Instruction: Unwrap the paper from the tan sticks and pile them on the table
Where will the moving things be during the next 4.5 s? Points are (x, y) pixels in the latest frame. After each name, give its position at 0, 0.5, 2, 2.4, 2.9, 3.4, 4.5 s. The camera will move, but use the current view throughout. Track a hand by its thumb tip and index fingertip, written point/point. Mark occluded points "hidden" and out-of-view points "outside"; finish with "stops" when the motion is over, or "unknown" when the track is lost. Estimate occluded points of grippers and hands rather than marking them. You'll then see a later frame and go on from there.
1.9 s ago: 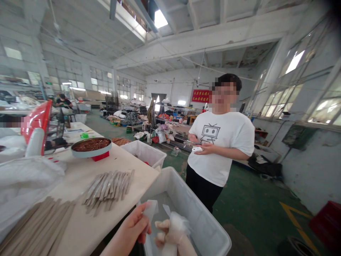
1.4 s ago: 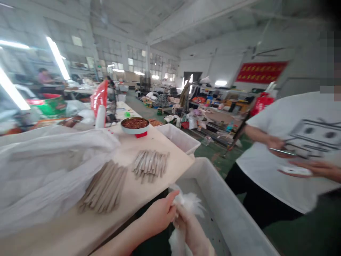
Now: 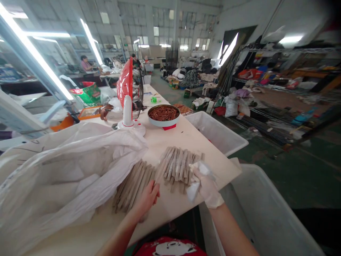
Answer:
bunch of translucent white wrappers: (198, 179) (203, 178) (208, 173) (199, 165) (200, 161) (200, 165) (211, 174)
flat tan stick: (160, 171) (183, 182) (198, 168) (184, 162) (183, 156) hidden hidden
flat tan stick: hidden (189, 184) (185, 169) (176, 162) (176, 152) (188, 153) (199, 173)
left hand: (157, 185)/(158, 190) (181, 200)/(179, 205) (187, 179)/(183, 184) (178, 170)/(176, 175) (178, 156)/(179, 161) (191, 163)/(189, 166) (196, 183)/(192, 190)
right hand: (192, 167)/(193, 171) (199, 165)/(199, 172) (199, 166)/(191, 168) (195, 158)/(190, 162) (197, 154)/(192, 153) (196, 159)/(192, 160) (202, 166)/(199, 167)

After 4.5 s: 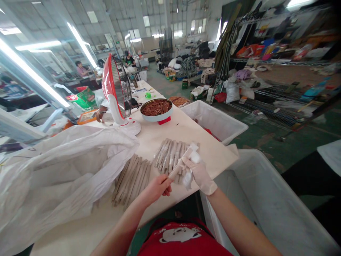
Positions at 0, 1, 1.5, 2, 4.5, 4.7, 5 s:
bunch of translucent white wrappers: (191, 165) (186, 159) (186, 157) (175, 167) (188, 158) (188, 153) (189, 155)
flat tan stick: (179, 166) (169, 153) hidden hidden hidden hidden hidden
left hand: (176, 176)/(174, 184) (166, 158)/(168, 162) (180, 158)/(179, 162) (163, 172)/(166, 175) (162, 158)/(164, 157) (167, 151)/(167, 149) (178, 153)/(177, 158)
right hand: (181, 159)/(181, 159) (182, 150)/(178, 151) (183, 150)/(180, 150) (169, 166)/(170, 167) (183, 150)/(181, 152) (186, 145)/(184, 146) (184, 147)/(181, 149)

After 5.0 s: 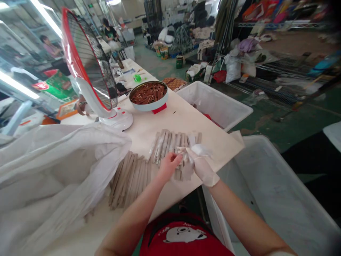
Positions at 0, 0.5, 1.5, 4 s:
bunch of translucent white wrappers: (193, 156) (183, 171) (192, 163) (187, 172)
flat tan stick: hidden (145, 175) (168, 175) hidden
left hand: (177, 154)/(177, 159) (150, 188)/(147, 183) (157, 202)/(158, 197) unknown
right hand: (186, 148)/(182, 149) (174, 166)/(177, 167) (187, 150)/(188, 156) (174, 159)/(168, 155)

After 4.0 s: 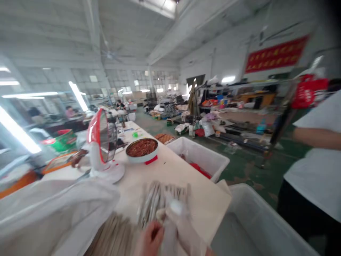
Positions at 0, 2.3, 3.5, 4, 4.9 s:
bunch of translucent white wrappers: (174, 219) (169, 221) (171, 209) (161, 221) (167, 228)
right hand: (163, 204)/(159, 201) (155, 223)/(155, 225) (167, 199)/(163, 199) (156, 223)/(154, 218) (158, 222)/(163, 231)

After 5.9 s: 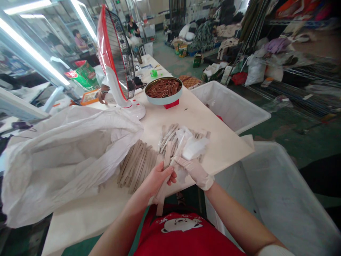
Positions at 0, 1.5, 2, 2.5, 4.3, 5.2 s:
bunch of translucent white wrappers: (190, 150) (198, 148) (202, 155) (206, 163) (201, 151) (192, 159)
flat tan stick: (179, 151) (184, 142) hidden hidden hidden hidden
flat tan stick: (165, 174) (174, 143) (174, 149) (179, 158) (191, 151) hidden
left hand: (174, 168)/(172, 173) (182, 148)/(181, 153) (181, 160)/(178, 160) (182, 163)/(184, 169) (179, 160)/(177, 168) (179, 163)/(178, 165)
right hand: (178, 153)/(179, 152) (196, 143)/(191, 141) unknown

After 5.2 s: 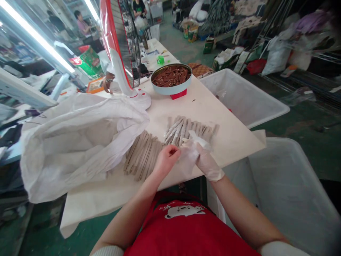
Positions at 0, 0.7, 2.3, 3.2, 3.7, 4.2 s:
bunch of translucent white wrappers: (193, 148) (195, 150) hidden (198, 141) (189, 155) (195, 148)
flat tan stick: hidden (157, 156) (193, 136) hidden hidden hidden
flat tan stick: hidden hidden hidden hidden (151, 154) (172, 156)
left hand: (181, 152)/(180, 154) (155, 167)/(154, 167) (180, 154)/(178, 161) (187, 147)/(185, 147) (153, 166)/(151, 163) (162, 171)/(166, 176)
right hand: (192, 143)/(185, 141) (190, 144)/(191, 147) unknown

